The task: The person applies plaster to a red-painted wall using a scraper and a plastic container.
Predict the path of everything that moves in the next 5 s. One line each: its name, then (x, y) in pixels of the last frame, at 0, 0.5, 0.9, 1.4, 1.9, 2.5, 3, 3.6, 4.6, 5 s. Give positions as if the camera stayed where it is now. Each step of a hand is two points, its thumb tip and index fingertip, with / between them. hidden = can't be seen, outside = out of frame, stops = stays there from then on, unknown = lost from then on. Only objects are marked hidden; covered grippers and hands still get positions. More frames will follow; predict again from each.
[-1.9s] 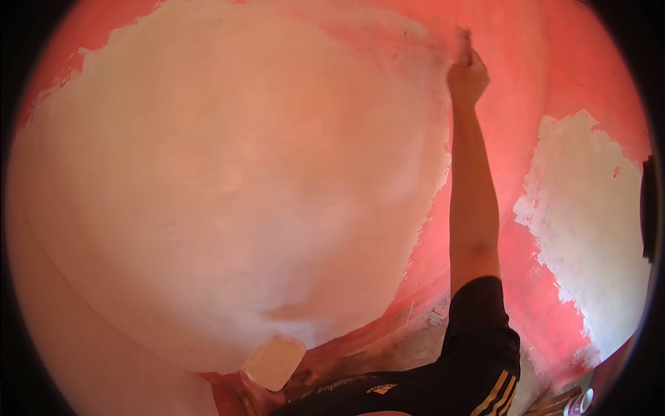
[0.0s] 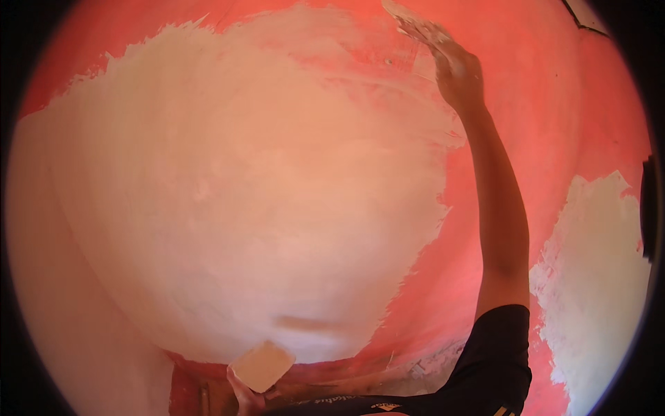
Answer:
flat plaster scraper: (414, 25) (484, 73) (319, 68) (321, 57) (283, 54) (443, 41) (433, 41) (300, 31) (348, 47) (215, 103)
rectangular plastic plaster container: (262, 367) (275, 378) (263, 378) (235, 374) (215, 379) (207, 368) (217, 369) (212, 373) (221, 376) (211, 379)
left hand: (248, 372)/(256, 361) (245, 381)/(262, 366) (245, 381)/(263, 370) (211, 375)/(223, 365) (204, 382)/(203, 369) (204, 368)/(204, 357) (205, 370)/(207, 360) (200, 374)/(203, 365) (199, 376)/(204, 369) (195, 376)/(199, 369)
right hand: (432, 63)/(413, 42) (474, 77)/(469, 69) (347, 83)/(337, 58) (330, 70)/(324, 51) (306, 63)/(293, 36) (420, 40)/(421, 22) (417, 43)/(416, 28) (310, 27)/(314, 21) (350, 59)/(351, 43) (242, 119)/(226, 89)

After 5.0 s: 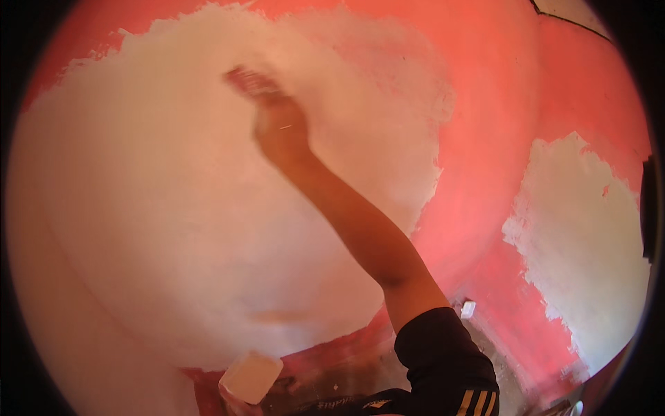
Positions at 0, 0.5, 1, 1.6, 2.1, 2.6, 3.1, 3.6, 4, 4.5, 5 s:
flat plaster scraper: (253, 83) (445, 94) (472, 113) (466, 131) (468, 133) (460, 133) (349, 243) (341, 305) (367, 301) (387, 324) (409, 329)
rectangular plastic plaster container: (251, 378) (269, 366) (311, 344) (338, 332) (340, 325) (308, 335) (292, 334) (313, 315) (328, 316) (380, 332) (401, 332)
left hand: (235, 379)/(236, 371) (256, 373)/(253, 363) (294, 357)/(291, 343) (311, 348)/(319, 332) (316, 338)/(324, 322) (278, 345)/(288, 330) (256, 335)/(272, 322) (275, 309)/(294, 302) (289, 317)/(306, 311) (345, 324)/(361, 316) (365, 326)/(382, 319)
right hand: (281, 99)/(265, 70) (436, 100)/(435, 91) (461, 117)/(461, 107) (453, 139)/(458, 123) (461, 141)/(464, 124) (451, 140)/(455, 130) (363, 248)/(360, 241) (367, 293)/(365, 293) (388, 299)/(379, 297) (408, 312)/(385, 309) (428, 317)/(404, 316)

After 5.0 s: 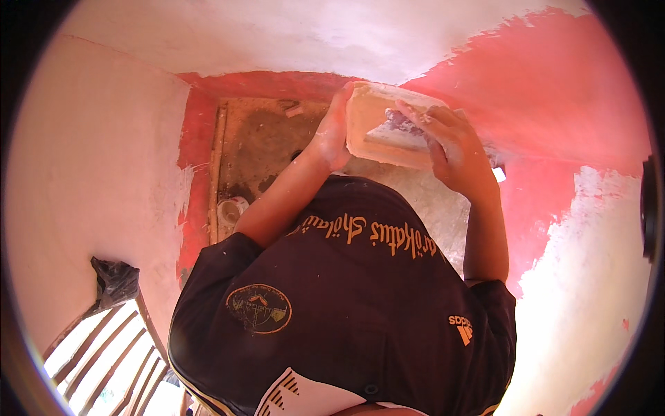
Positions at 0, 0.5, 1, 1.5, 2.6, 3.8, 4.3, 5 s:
flat plaster scraper: (399, 129) (404, 124) (403, 131) (407, 120) (440, 84) (471, 22) (477, 28) hidden
rectangular plastic plaster container: (393, 125) (400, 122) (399, 132) (403, 127) (386, 120) (377, 48) (371, 55) (313, 84)
left hand: (348, 80)/(383, 88) (354, 81)/(387, 88) (364, 87)/(393, 96) (361, 84)/(391, 95) (348, 84)/(380, 87) (327, 11)/(367, 23) (332, 26)/(366, 33) (297, 81)/(313, 67)
right hand: (439, 139)/(405, 104) (432, 134)/(403, 107) (434, 132)/(402, 103) (431, 127)/(405, 100) (457, 82)/(452, 66) (489, 35)/(500, 23) (490, 45)/(502, 39) unknown

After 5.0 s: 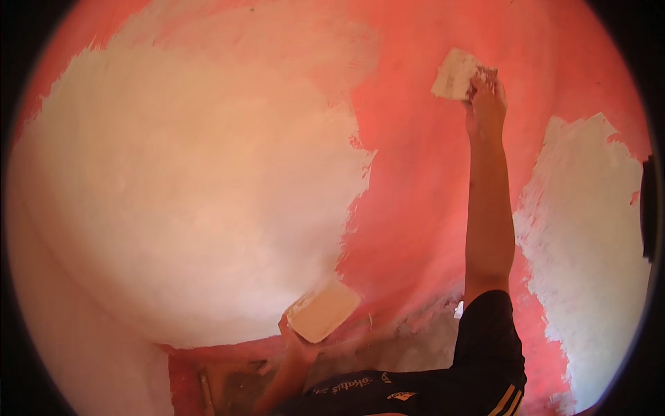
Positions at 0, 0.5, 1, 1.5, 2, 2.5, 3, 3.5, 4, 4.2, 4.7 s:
flat plaster scraper: (462, 77) (385, 4) (457, 19) (503, 53) (483, 32) (403, 5) outside (407, 10) (402, 21) (333, 31) (327, 26)
rectangular plastic plaster container: (323, 311) (308, 293) (295, 294) (286, 287) (306, 286) (319, 277) (293, 288) (277, 294) (257, 286) (247, 287) (255, 285)
left hand: (310, 311)/(314, 297) (276, 296)/(295, 285) (256, 296)/(277, 286) (253, 293)/(269, 283) (270, 295)/(288, 282) (306, 290)/(299, 278) (267, 297)/(277, 287) (233, 300)/(257, 289) (211, 290)/(242, 279) (206, 288)/(241, 279) (219, 289)/(245, 280)
right hand: (472, 75)/(476, 69) (375, 15)/(380, 1) (442, 12)/(443, 12) (485, 42)/(491, 39) (481, 33)/(483, 30) (405, 14)/(410, 2) (357, 14)/outside (402, 24)/(403, 9) (401, 26)/(406, 20) (356, 39)/(356, 27) (349, 44)/(342, 32)

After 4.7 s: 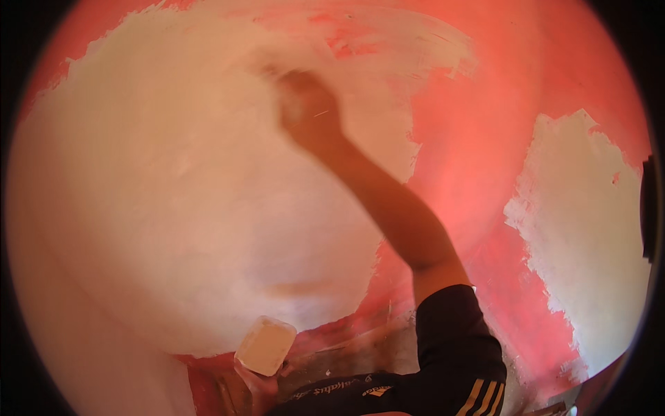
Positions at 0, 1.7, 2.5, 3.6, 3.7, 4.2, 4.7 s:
flat plaster scraper: (270, 69) (441, 1) (475, 26) (363, 35) (281, 67) (263, 91) (405, 16)
rectangular plastic plaster container: (266, 346) (351, 312) (295, 322) (251, 335) (249, 335) (255, 333) (271, 329)
left hand: (239, 358)/(257, 342) (367, 323)/(323, 317) (258, 339)/(274, 322) (218, 341)/(234, 327) (218, 341)/(233, 327) (233, 340)/(244, 328) (291, 346)/(265, 327)
right hand: (304, 87)/(293, 70) (445, 18)/(444, 3) (455, 19)/(457, 10) (371, 57)/(366, 46) (316, 77)/(306, 68) (306, 97)/(286, 75) (426, 37)/(424, 17)

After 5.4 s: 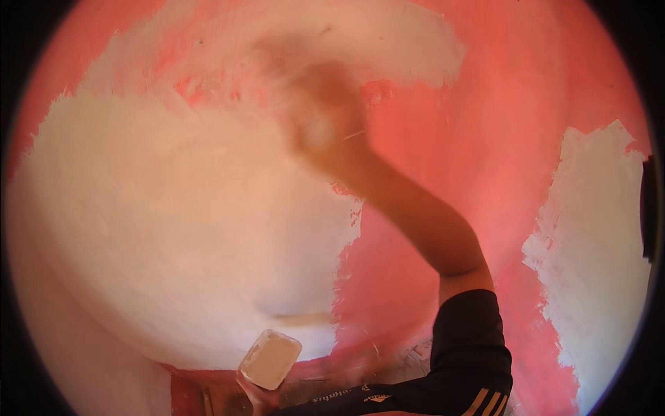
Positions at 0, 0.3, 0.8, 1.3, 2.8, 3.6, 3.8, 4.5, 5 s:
flat plaster scraper: (283, 64) (372, 33) (321, 44) (291, 93) (415, 61) (170, 123) (310, 16) (410, 103) (433, 75)
rectangular plastic plaster container: (270, 360) (277, 363) (255, 364) (239, 363) (221, 363) (219, 370) (217, 371) (216, 380) (226, 383)
left hand: (254, 373)/(253, 359) (247, 373)/(261, 358) (231, 375)/(242, 358) (220, 371)/(239, 363) (204, 370)/(220, 361) (201, 377)/(215, 367) (200, 380)/(214, 368) (198, 386)/(204, 373) (212, 392)/(218, 377)
right hand: (308, 92)/(293, 76) (371, 64)/(371, 37) (335, 76)/(328, 49) (287, 109)/(280, 89) (392, 69)/(393, 49) (175, 109)/(182, 96) (294, 23)/(310, 32) (389, 91)/(396, 94) (423, 85)/(424, 73)

